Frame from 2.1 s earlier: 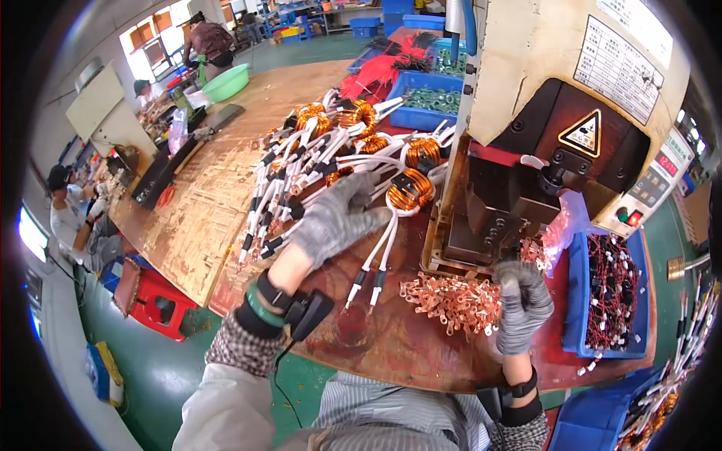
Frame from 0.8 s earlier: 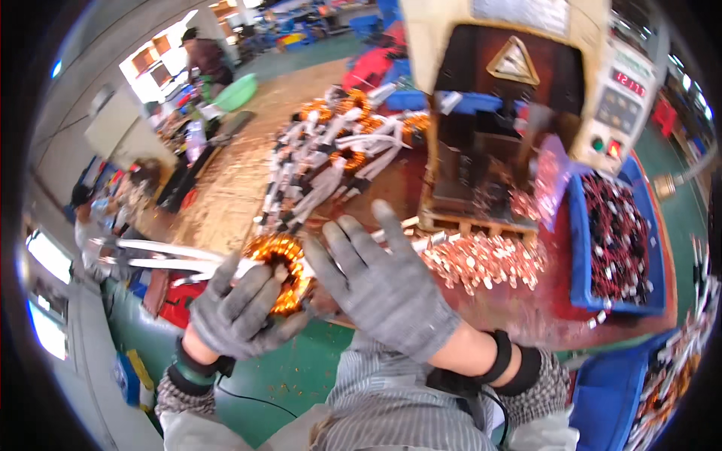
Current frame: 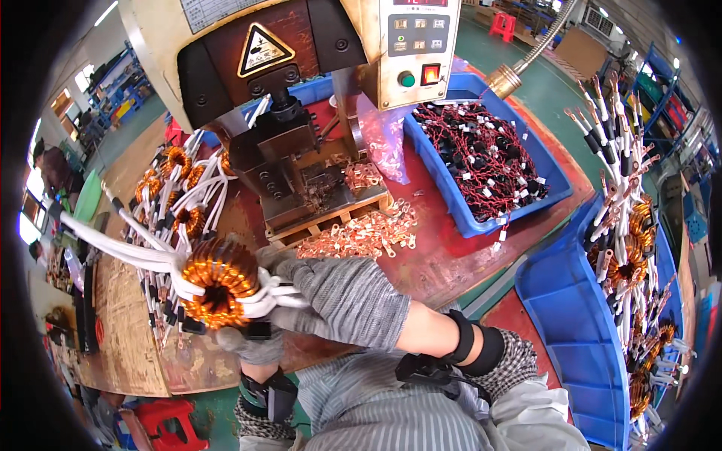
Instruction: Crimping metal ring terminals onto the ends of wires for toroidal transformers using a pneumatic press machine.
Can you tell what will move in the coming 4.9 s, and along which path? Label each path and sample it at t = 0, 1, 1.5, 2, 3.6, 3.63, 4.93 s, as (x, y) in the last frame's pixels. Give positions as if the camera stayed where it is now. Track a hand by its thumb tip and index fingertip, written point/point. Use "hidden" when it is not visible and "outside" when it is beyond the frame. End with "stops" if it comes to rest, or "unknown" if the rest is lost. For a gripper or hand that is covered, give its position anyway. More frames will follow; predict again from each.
copper toroidal coil with white leads: (219, 282) (183, 261) (197, 263) (198, 251) (270, 226) (267, 227) (205, 265)
black ring sensor with red-black wire: hidden hidden (479, 128) (381, 278) (366, 248) (363, 248) (262, 285)
left hand: (213, 339)/(244, 274) (175, 304)/(195, 251) (184, 307)/(207, 257) (177, 306)/(209, 239) (248, 264)/(257, 252) (256, 265)/(263, 246) (218, 277)/(243, 262)
right hand: (292, 313)/(287, 274) (471, 162)/(479, 143) (500, 129)/(481, 101) (392, 291)/(391, 271) (360, 266)/(367, 235) (362, 266)/(366, 233) (320, 266)/(325, 253)

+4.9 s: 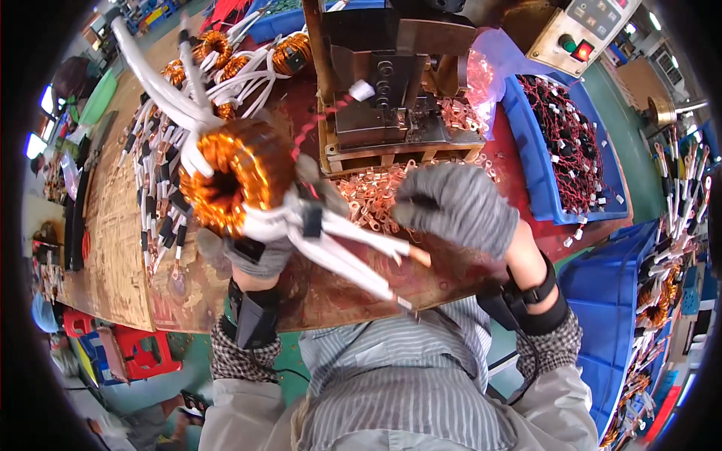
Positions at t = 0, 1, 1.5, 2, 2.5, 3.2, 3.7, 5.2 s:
copper toroidal coil with white leads: (235, 178) (223, 162) (219, 166) (216, 170) (232, 134) (234, 130) (232, 134) (207, 205)
black ring sensor with red-black wire: (311, 218) (295, 176) (293, 175) (291, 174) (298, 138) (292, 136) (288, 140) (261, 256)
copper ring terminal: hidden (412, 182) (405, 186) (406, 174) (406, 124) (403, 114) hidden (385, 301)
left hand: (252, 198)/(291, 182) (189, 226)/(238, 140) unknown
right hand: (400, 211)/(404, 194) (428, 185)/(411, 172) (420, 199)/(401, 173) (421, 176)/(400, 164) (424, 122)/(420, 117) (418, 110)/(416, 105) (441, 100)/(441, 98) (391, 229)/(405, 241)

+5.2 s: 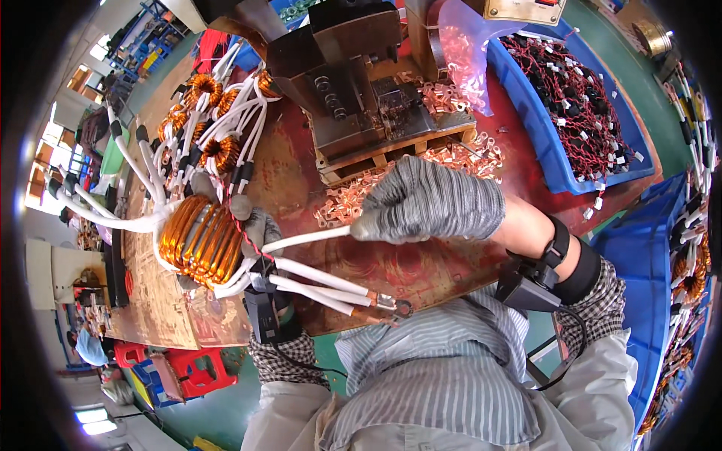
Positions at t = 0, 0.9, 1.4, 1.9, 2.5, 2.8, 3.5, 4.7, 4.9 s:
copper toroidal coil with white leads: (203, 240) (199, 222) (202, 218) (220, 207) (223, 201) (212, 206) (212, 208) (219, 225) (199, 219)
black ring sensor with red-black wire: (263, 273) (251, 244) (255, 239) (282, 214) (285, 192) (266, 199) (265, 201) hidden hidden
copper ring terminal: (384, 300) (383, 269) (387, 268) (390, 216) (389, 172) (365, 177) (363, 177) (436, 88) (526, 83)
copper ring terminal: hidden hidden (368, 193) (381, 155) (379, 118) (375, 112) hidden hidden hidden
left hand: (181, 246)/(185, 174) (196, 271)/(197, 172) (206, 276)/(209, 162) (202, 252)/(229, 168) (196, 233)/(219, 174) (195, 242)/(215, 188) (192, 244)/(207, 192) (245, 284)/(255, 202) (310, 315)/(284, 189)
right hand: (372, 232)/(393, 240) (396, 194)/(392, 192) (388, 197)/(371, 183) (396, 149)/(382, 149) (395, 109)/(390, 103) (387, 107)/(384, 103) (402, 96)/(403, 93) (309, 321)/(251, 292) (304, 388)/(222, 364)

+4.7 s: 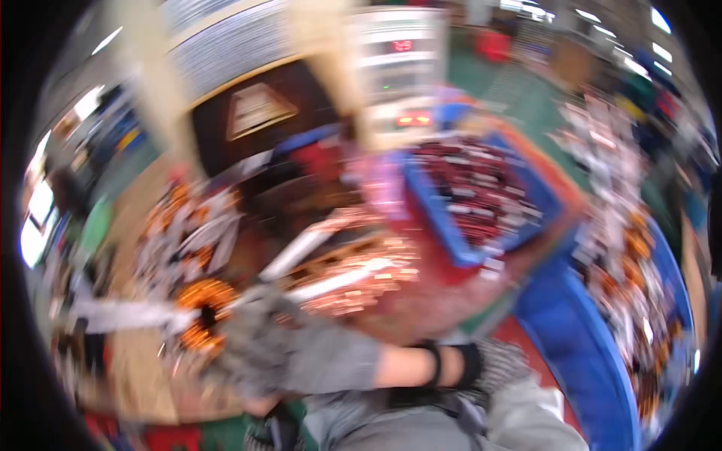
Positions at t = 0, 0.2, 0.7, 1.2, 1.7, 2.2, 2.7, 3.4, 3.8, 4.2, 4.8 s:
copper toroidal coil with white leads: (205, 316) (202, 305) (701, 267) (615, 289) (609, 281) (613, 304) stops
copper toroidal coil with white leads: (185, 206) (185, 206) (185, 206) (185, 206) (185, 206) (185, 206) (185, 206) (185, 206) (185, 206) (191, 207) (113, 247)
copper ring terminal: (344, 218) (388, 209) hidden hidden hidden hidden hidden hidden hidden hidden hidden
left hand: (226, 356)/(230, 303) (271, 368)/(251, 292) (538, 393)/(583, 286) (576, 276)/(585, 218) (553, 260)/(562, 214) (451, 333)/(466, 300) (189, 253)/(180, 232) (178, 226)/(168, 228) (187, 236)/(181, 232) (194, 205)/(183, 212) (111, 251)/(95, 247)
right hand: (271, 374)/(234, 349) (264, 390)/(225, 355) unknown

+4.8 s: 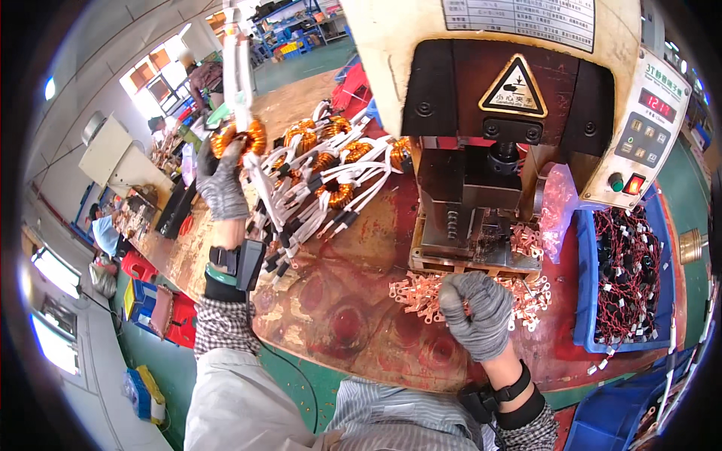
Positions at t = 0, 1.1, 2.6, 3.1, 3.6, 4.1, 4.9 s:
copper toroidal coil with white leads: (239, 140) (324, 381) (339, 252) (336, 242) (346, 241) (342, 243) (352, 261)
black ring sensor with red-black wire: hidden hidden hidden hidden (644, 263) (473, 320) (466, 326)
left hand: (235, 143)/(217, 133) (303, 394)/(323, 306) (304, 255)/(348, 213) (303, 267)/(348, 227) (314, 274)/(372, 232) (308, 278)/(365, 230) (307, 281)/(353, 248)
right hand: (442, 292)/(448, 284) (385, 381)/(389, 358) (440, 335)/(438, 321) (604, 273)/(612, 262) (635, 271)/(648, 258) (470, 337)/(480, 314) (465, 344)/(475, 324)

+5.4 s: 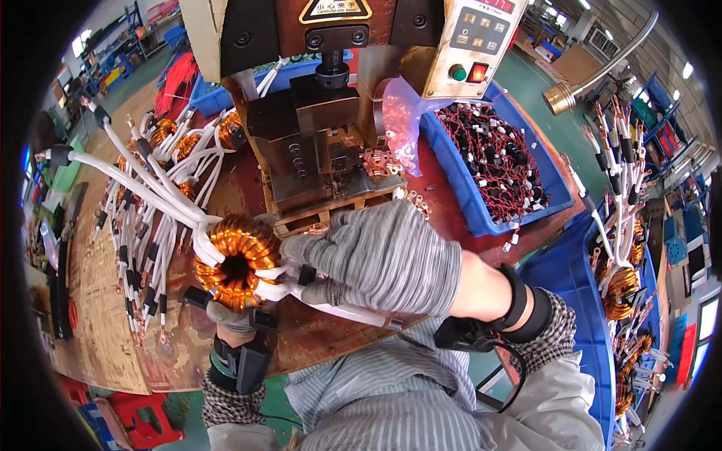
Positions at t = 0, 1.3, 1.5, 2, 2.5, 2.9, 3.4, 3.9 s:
copper toroidal coil with white leads: (237, 263) (154, 264) (159, 253) (175, 244) (181, 244) (188, 237) (192, 210) (195, 212)
black ring sensor with red-black wire: (306, 274) (204, 264) (203, 248) (222, 233) (234, 233) (244, 228) (242, 201) (237, 202)
copper ring terminal: hidden hidden hidden (333, 228) (322, 229) (330, 217) (325, 182) (328, 171)
left hand: (201, 311)/(244, 246) (149, 300)/(171, 246) (197, 276)/(179, 239) (142, 291)/(175, 211) (150, 292)/(188, 218) (159, 286)/(190, 205) (165, 246)/(198, 198) (168, 240)/(190, 197)
right hand: (317, 290)/(314, 258) (334, 261)/(334, 247) (337, 256)/(334, 243) (347, 221)/(337, 217) (340, 229)/(331, 220) (349, 213)/(332, 208) (340, 177)/(335, 169) (339, 167)/(336, 162)

